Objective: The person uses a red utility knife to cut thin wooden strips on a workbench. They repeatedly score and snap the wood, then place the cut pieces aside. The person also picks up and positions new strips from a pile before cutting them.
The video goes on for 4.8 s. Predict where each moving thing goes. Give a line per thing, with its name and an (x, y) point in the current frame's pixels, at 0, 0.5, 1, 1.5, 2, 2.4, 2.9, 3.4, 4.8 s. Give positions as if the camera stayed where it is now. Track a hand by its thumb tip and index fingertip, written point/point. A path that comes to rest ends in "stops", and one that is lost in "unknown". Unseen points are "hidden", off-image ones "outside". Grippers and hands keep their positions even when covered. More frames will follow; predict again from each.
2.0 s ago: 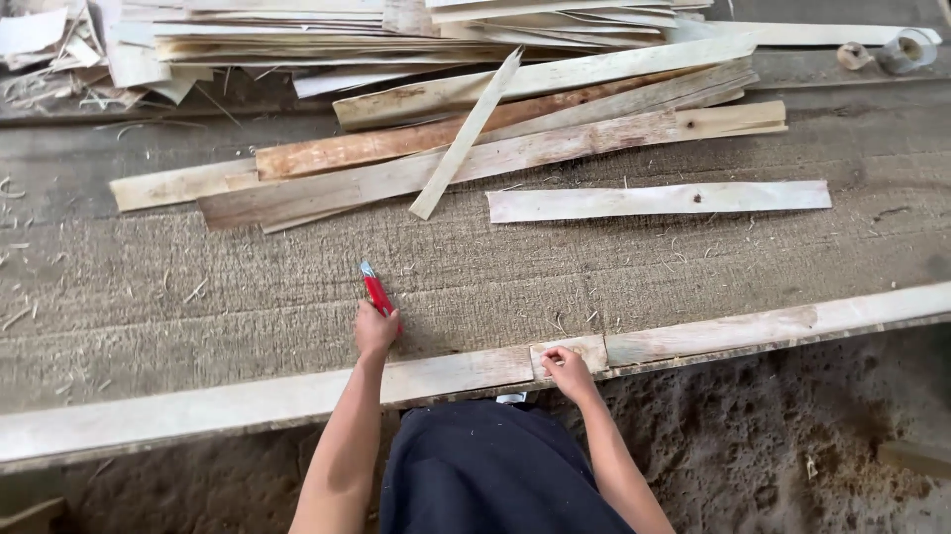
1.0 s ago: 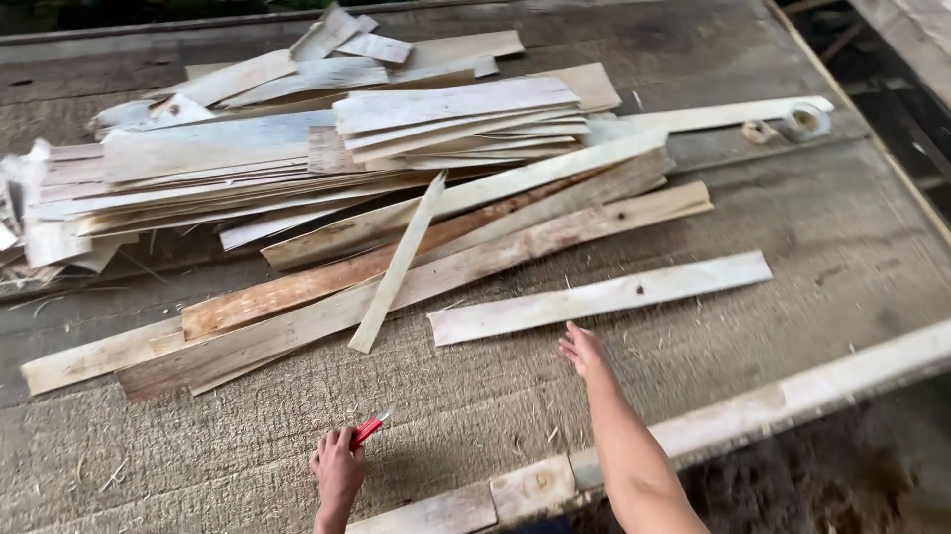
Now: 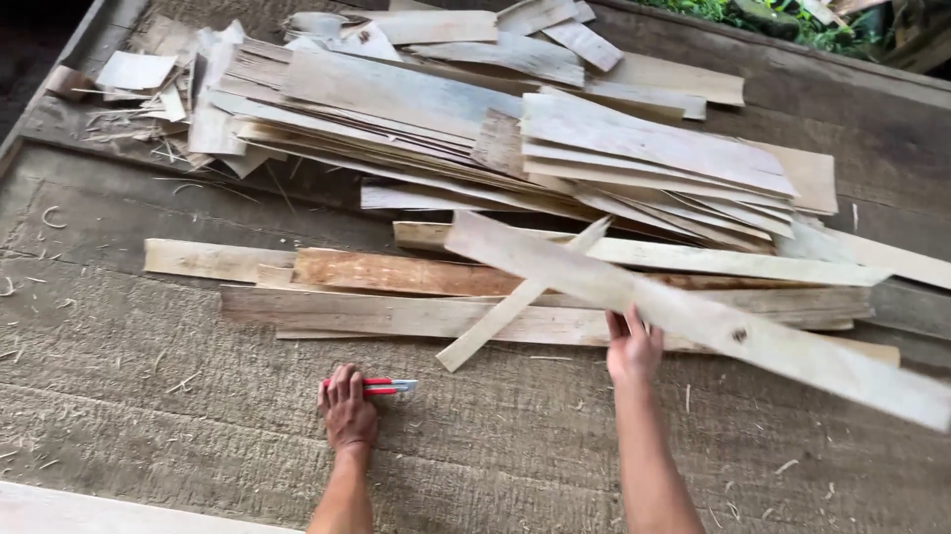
white wood strip with a dark knot: (691, 316) (541, 107) (499, 121) stops
short narrow pointed wood strip: (523, 295) (523, 295) (528, 295) (510, 188) (566, 120) stops
long white wood strip with a split end: (642, 254) (642, 254) (642, 254) (642, 254) (642, 254) (617, 289) (618, 304) (608, 348) (619, 314)
right hand: (632, 307)/(642, 303) (505, 132)/(499, 130) (529, 298)/(525, 281) (547, 187)/(541, 199) (560, 207)/(556, 188) (569, 287)/(562, 275) (562, 311)/(558, 279) (566, 347)/(543, 329) (541, 336)/(543, 296)

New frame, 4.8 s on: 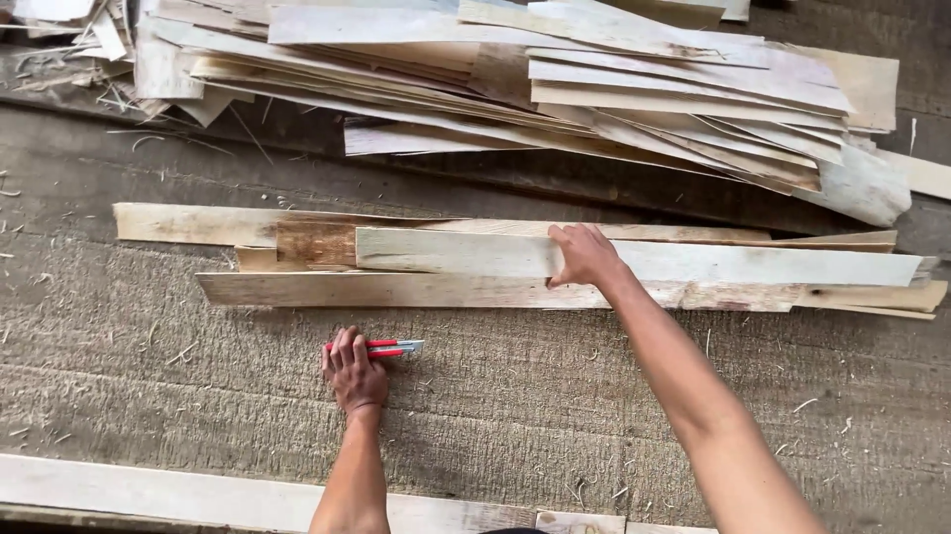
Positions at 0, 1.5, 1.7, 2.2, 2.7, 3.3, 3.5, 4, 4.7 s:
red utility knife: (377, 349) (338, 428) (325, 437) (324, 405) (290, 395) (384, 439) (390, 444) (379, 450) (351, 468)
long white wood strip with a split end: (636, 260) (630, 385) (626, 426) (616, 434) (584, 452) (529, 489) (519, 497) (503, 505) (494, 533)
bunch of long brown and tan wood strips: (528, 270) (523, 356) (515, 384) (494, 386) (478, 364) stops
left hand: (370, 359)/(365, 338) (347, 422)/(338, 418) (335, 432)/(328, 430) (338, 403)/(328, 396) (307, 401)/(304, 384) (383, 464)/(387, 441) (389, 471)/(389, 448) (363, 477)/(371, 452) (333, 495)/(344, 467)
right hand: (551, 287)/(553, 243) (543, 406)/(544, 342) (529, 427)/(534, 373) (553, 421)/(551, 373) (541, 429)/(526, 391) (510, 481)/(485, 452) (508, 493)/(495, 471) (537, 495)/(544, 480) (575, 480)/(586, 484)

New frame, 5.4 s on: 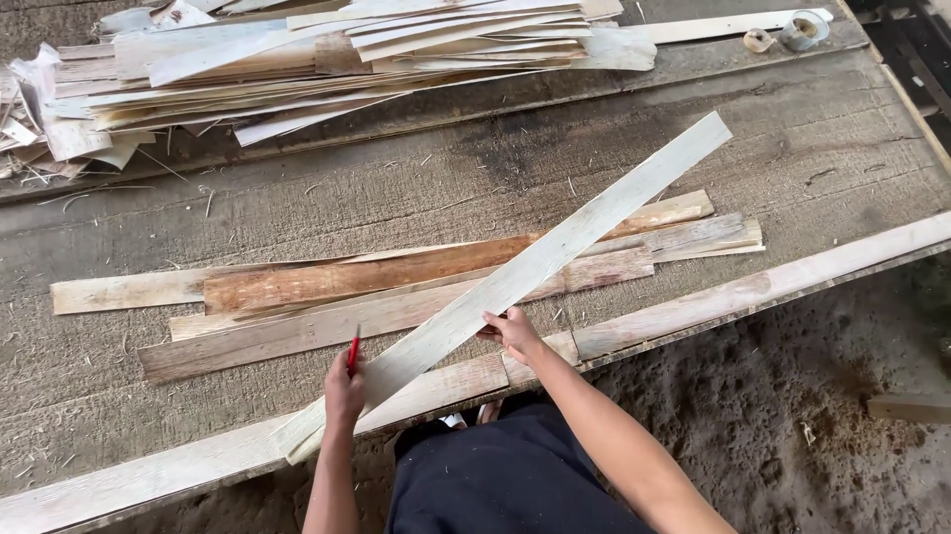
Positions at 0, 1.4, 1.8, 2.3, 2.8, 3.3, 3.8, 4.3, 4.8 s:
red utility knife: (354, 353) (386, 327) (424, 275) (486, 211) (545, 158) (487, 212) (502, 216) (503, 181) (550, 179)
long white wood strip with a split end: (508, 283) (619, 200) (635, 165) (667, 117) (713, 78) (706, 78) (701, 79) (708, 84) (729, 87)
left hand: (358, 368)/(363, 353) (416, 322)/(402, 327) (448, 268)/(438, 274) (510, 209)/(501, 213) (568, 164)/(559, 157) (493, 224)/(491, 218) (498, 231)/(493, 225) (520, 184)/(512, 183) (573, 176)/(559, 183)
right hand: (483, 313)/(489, 313) (605, 219)/(606, 222) (624, 188)/(624, 185) (594, 179)/(594, 180) (585, 157)/(583, 159) (582, 146)/(579, 151) (574, 147)/(579, 148) (586, 160)/(588, 163) (606, 182)/(604, 182)

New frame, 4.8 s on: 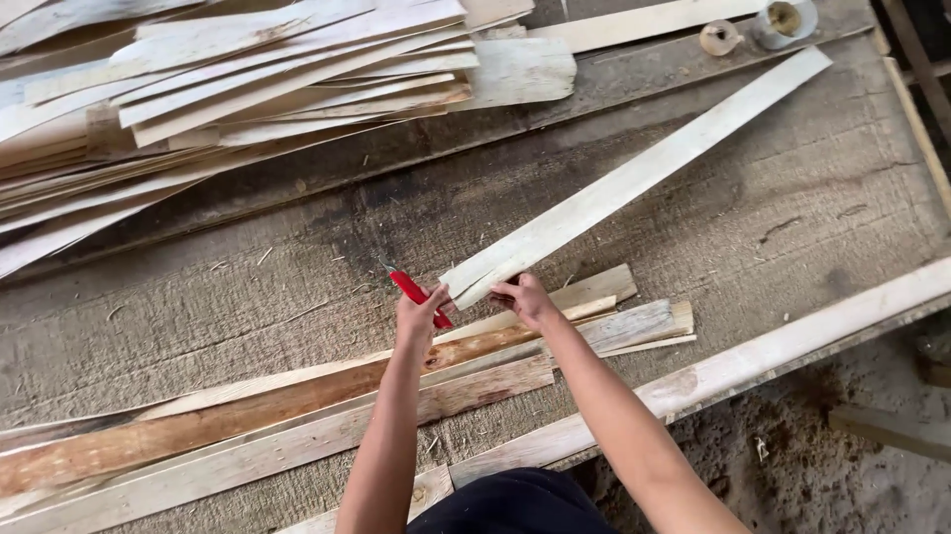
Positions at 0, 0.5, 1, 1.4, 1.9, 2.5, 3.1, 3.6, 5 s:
red utility knife: (415, 292) (403, 344) (394, 356) (367, 350) (413, 326) (430, 277) (414, 281) (424, 305) (415, 274)
long white wood strip with a split end: (639, 175) (635, 232) (617, 219) (594, 223) (572, 213) (563, 204) (558, 203) stops
left hand: (445, 286)/(428, 294) (441, 346)/(420, 347) (425, 350)/(410, 361) (399, 337)/(382, 347) (427, 331)/(427, 321) (400, 322)/(406, 291) (397, 318)/(409, 289) (395, 319)/(405, 287) (390, 312)/(403, 290)
right hand: (489, 287)/(492, 280) (477, 343)/(481, 334) (493, 299)/(501, 290) (482, 303)/(479, 301) (421, 364)/(417, 333) (429, 296)/(443, 293) (415, 301)/(427, 296) (420, 334)/(434, 326) (417, 290)/(425, 290)

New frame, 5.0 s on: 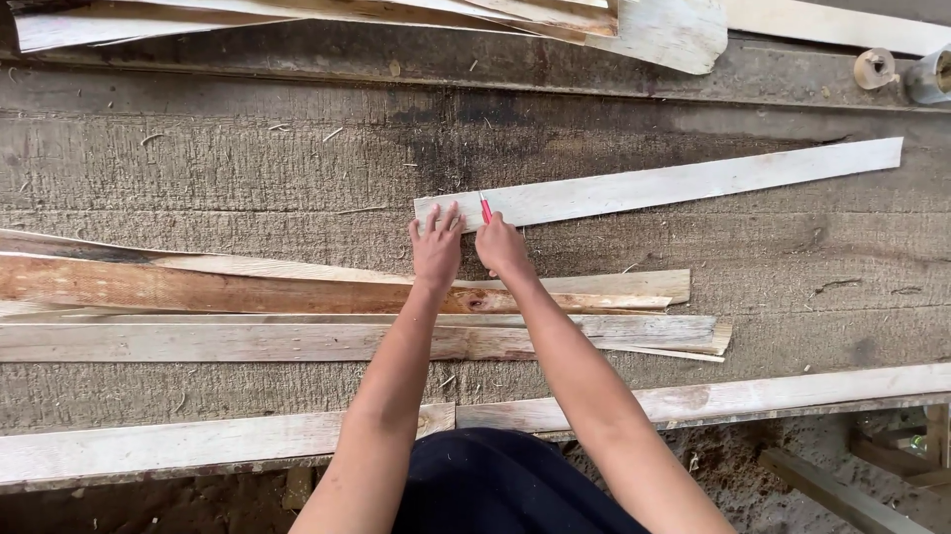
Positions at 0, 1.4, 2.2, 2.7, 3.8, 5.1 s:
right hand: (485, 228)/(488, 230) (483, 246)/(489, 247) (491, 233)/(494, 238) (488, 219)/(493, 226) (489, 220)/(493, 223) (486, 253)/(489, 248)

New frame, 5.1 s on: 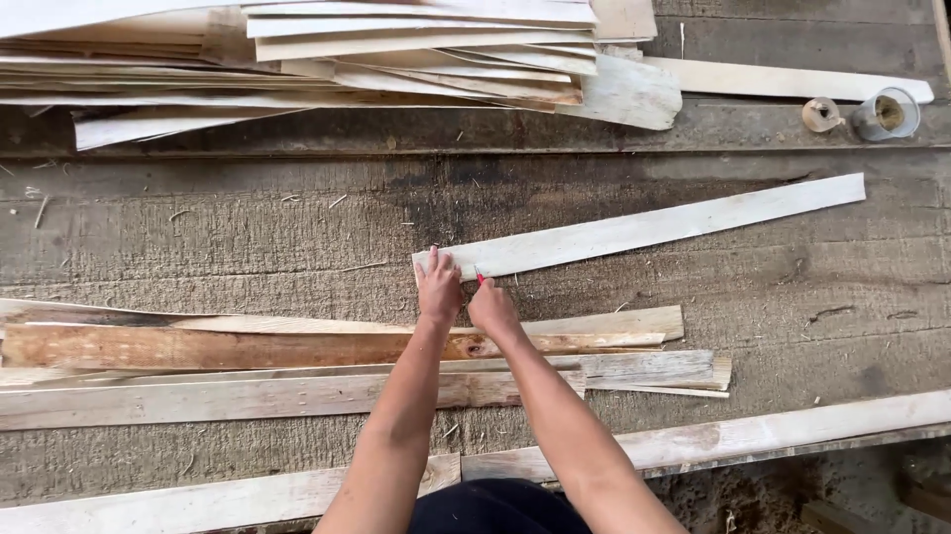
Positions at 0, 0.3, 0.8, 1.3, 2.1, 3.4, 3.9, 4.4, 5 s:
red utility knife: (480, 277) (484, 296) (520, 323) (488, 354) (480, 385) (472, 367) (464, 376) stops
long white wood strip with a split end: (640, 228) (643, 226) (646, 233) (638, 273) (640, 332) (619, 331) (608, 326) (584, 316) (592, 310)
left hand: (453, 286)/(460, 272) (453, 283)/(458, 270) (464, 291)/(457, 249) (460, 349)/(450, 297) (374, 404)/(396, 346) (321, 396)/(331, 343) (323, 389)/(337, 348) (306, 388)/(313, 345) (343, 377)/(333, 335)
right hand: (481, 300)/(485, 295) (484, 318)/(490, 310) (522, 345)/(521, 345) (537, 312)/(530, 309) (498, 360)/(501, 352) (466, 359)/(474, 349) (452, 366)/(459, 358) (420, 368)/(429, 364) (427, 361)/(436, 355)

